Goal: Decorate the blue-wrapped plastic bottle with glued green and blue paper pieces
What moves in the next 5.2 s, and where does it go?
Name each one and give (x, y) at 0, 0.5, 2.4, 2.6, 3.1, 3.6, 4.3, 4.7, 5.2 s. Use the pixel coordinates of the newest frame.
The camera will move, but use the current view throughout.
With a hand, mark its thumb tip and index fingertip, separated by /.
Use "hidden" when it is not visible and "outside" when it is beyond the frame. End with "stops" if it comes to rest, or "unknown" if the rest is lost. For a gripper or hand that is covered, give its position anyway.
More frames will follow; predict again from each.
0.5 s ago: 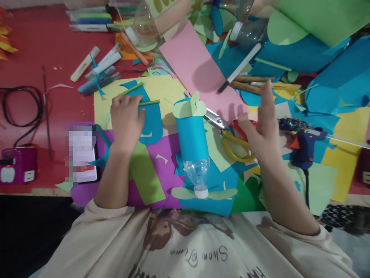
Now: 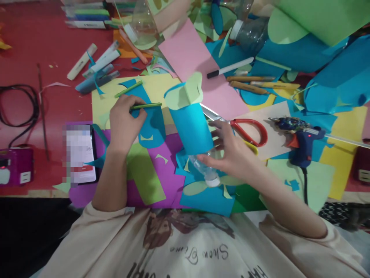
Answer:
blue-wrapped plastic bottle with green propeller and tail: (195, 134) (198, 99) (193, 80) stops
blue paper wing with green edge strip: (150, 124) (173, 141) (189, 149) (189, 148) (188, 144) (188, 137) stops
dark blue hot glue gun: (304, 141) (304, 141) (304, 141) (317, 128) (338, 138) (242, 150) (224, 153) (224, 153) (228, 153)
left hand: (142, 113)/(145, 108) (177, 128)/(167, 124) (196, 138)/(173, 148) (196, 138)/(173, 147) (194, 137)/(188, 144) (190, 134)/(195, 128) (176, 136)/(194, 126) (174, 138)/(195, 127) (181, 135)/(195, 126)
right hand: (194, 156)/(206, 126) (211, 104)/(200, 84) (288, 150)/(307, 148) (297, 142)/(325, 141) (312, 151)/(321, 145) (225, 162)/(219, 166) (208, 161)/(208, 168) stops

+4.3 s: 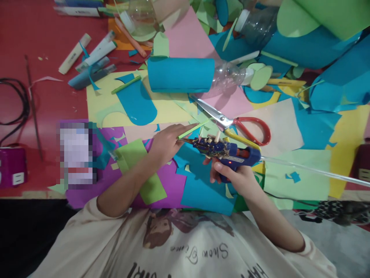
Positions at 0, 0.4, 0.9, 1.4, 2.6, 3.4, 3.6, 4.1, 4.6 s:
blue paper wing with green edge strip: (191, 134) (191, 134) (192, 134) (192, 134) (192, 135) (193, 135) (193, 135) (187, 145) (186, 146)
dark blue hot glue gun: (230, 154) (230, 155) (233, 154) (238, 152) (254, 148) (263, 147) (267, 147) (324, 139) (320, 141)
left hand: (177, 135)/(196, 125) (175, 137)/(196, 125) (182, 134)/(196, 124) (189, 135)/(197, 124) (190, 138)/(199, 127) (190, 139)/(202, 126) (190, 140)/(203, 127) (190, 132)/(185, 138) (191, 129)/(187, 134)
right hand: (211, 162)/(211, 168) (211, 162)/(210, 168) (213, 161)/(213, 167) (217, 160)/(215, 167) (228, 156)/(228, 162) (233, 155)/(235, 166) (236, 154)/(237, 165) (296, 142)/(298, 144) (321, 121)/(324, 129)

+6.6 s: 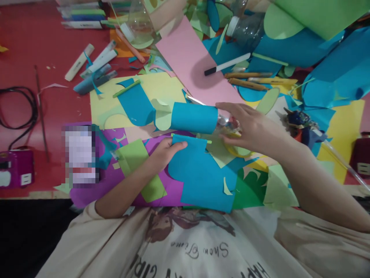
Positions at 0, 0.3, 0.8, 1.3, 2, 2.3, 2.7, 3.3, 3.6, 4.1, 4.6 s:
blue-wrapped plastic bottle with green propeller and tail: (201, 119) (202, 117) (200, 119) (199, 119) (198, 119) (198, 120) (198, 121) (199, 122) (199, 122) (199, 122) (206, 105)
blue paper wing with green edge strip: (187, 157) (186, 155) (185, 155) (185, 155) (185, 155) (185, 155) (184, 154) (185, 155) (185, 155) (185, 155) (179, 136)
left hand: (187, 143)/(183, 150) (187, 139)/(182, 147) (188, 139)/(188, 141) (188, 139)/(188, 140) (187, 139)/(186, 141) (186, 139)/(187, 140) (188, 139)/(189, 137) (186, 138)/(186, 138) (187, 139)/(187, 139) (186, 139)/(187, 140) (163, 118)/(175, 125)
right hand: (220, 133)/(210, 109) (222, 131)/(212, 108) (221, 133)/(211, 107) (219, 134)/(210, 108) (219, 134)/(209, 109) (219, 135)/(208, 109) (219, 136)/(210, 111) (219, 137)/(209, 114) (219, 137)/(209, 115) (219, 138)/(210, 116) (218, 132)/(222, 107)

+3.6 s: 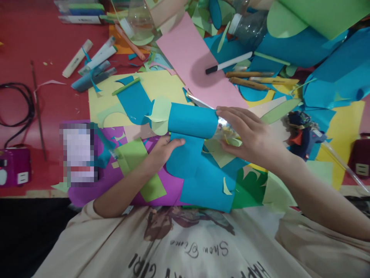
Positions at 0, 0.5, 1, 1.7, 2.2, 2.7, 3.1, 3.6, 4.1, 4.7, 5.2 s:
blue-wrapped plastic bottle with green propeller and tail: (199, 121) (200, 121) (207, 104) (192, 103) (180, 100) (177, 95) (189, 104) stops
blue paper wing with green edge strip: (185, 154) (185, 155) (178, 135) (158, 84) (173, 70) (178, 67) (196, 73) stops
blue paper wing with green edge strip: (135, 102) (135, 102) (135, 102) (135, 102) (135, 102) (132, 98) (130, 95) (128, 92) (155, 113) (206, 153) (198, 151)
scissors with red and yellow handles: (229, 132) (229, 132) (229, 132) (229, 132) (229, 132) (230, 116) (244, 113) (247, 115) (243, 113) stops
left hand: (187, 138)/(187, 138) (187, 138)/(187, 139) (163, 116)/(175, 124) (179, 132)/(173, 110) (164, 118)/(157, 99) (152, 105)/(153, 89) (158, 99)/(156, 79) (119, 78)/(110, 83) unknown
right hand: (219, 137)/(210, 114) (219, 137)/(211, 115) (218, 132)/(223, 107) (192, 150)/(194, 115) (209, 135)/(200, 130) (229, 119)/(228, 119) (240, 115)/(242, 92) (227, 123)/(227, 103) (221, 135)/(214, 134) (204, 150)/(203, 148) (210, 140)/(212, 142)

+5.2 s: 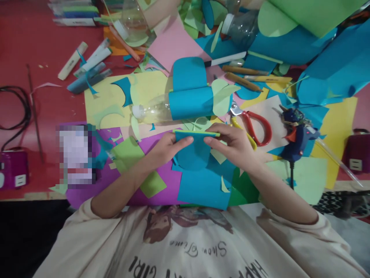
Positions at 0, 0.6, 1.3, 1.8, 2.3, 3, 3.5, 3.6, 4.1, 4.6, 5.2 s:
blue-wrapped plastic bottle with green propeller and tail: (184, 104) (179, 103) (174, 92) stops
blue paper wing with green edge strip: (189, 73) (183, 76) (173, 62) stops
blue paper wing with green edge strip: (193, 151) (188, 150) (186, 147) (186, 145) (185, 141) (186, 136) stops
dark blue hot glue gun: (299, 134) (299, 134) (299, 134) (331, 131) (270, 142) (222, 153) (220, 153) (220, 153) (223, 152) (227, 151) (233, 148)
left hand: (195, 140)/(186, 150) (189, 135)/(185, 146) (185, 134)/(184, 142) (187, 133)/(176, 147) (184, 133)/(191, 130) (175, 139)/(194, 126) (173, 141)/(194, 126) (173, 141)/(194, 127) (175, 139)/(195, 127) (180, 138)/(195, 127) (184, 137)/(194, 127)
right hand: (204, 139)/(207, 141) (207, 108)/(206, 85) (277, 146)/(304, 151) (307, 140)/(314, 148) (258, 156)/(253, 155) (214, 162)/(210, 169) (212, 161)/(211, 171) (212, 161)/(211, 172) (214, 161)/(212, 170) (216, 159)/(213, 170) (221, 155)/(220, 165)

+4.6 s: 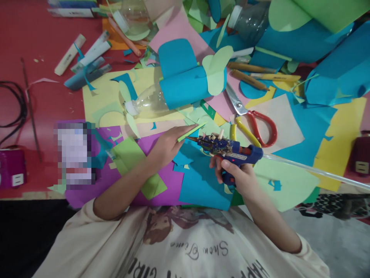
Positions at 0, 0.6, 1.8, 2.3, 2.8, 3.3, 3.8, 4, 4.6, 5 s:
blue paper wing with green edge strip: (177, 56) (177, 56) (177, 56) (177, 56) (177, 56) (177, 56) (177, 56) (177, 56) (177, 56) (164, 70)
blue paper wing with green edge strip: (189, 136) (189, 137) (188, 137) (189, 137) (189, 137) (189, 140) (190, 143) (193, 143) (215, 143) (217, 151)
dark blue hot glue gun: (234, 154) (239, 150) (246, 143) (248, 142) (250, 141) (302, 130) (310, 128) stops
right hand: (220, 160)/(217, 171) (225, 156)/(223, 167) (231, 151)/(234, 163) (233, 149)/(236, 162) (235, 147)/(239, 161) (288, 129)/(290, 134) (341, 118)/(330, 136) (245, 142)/(234, 139) (219, 129)/(214, 130) (215, 133)/(220, 131)

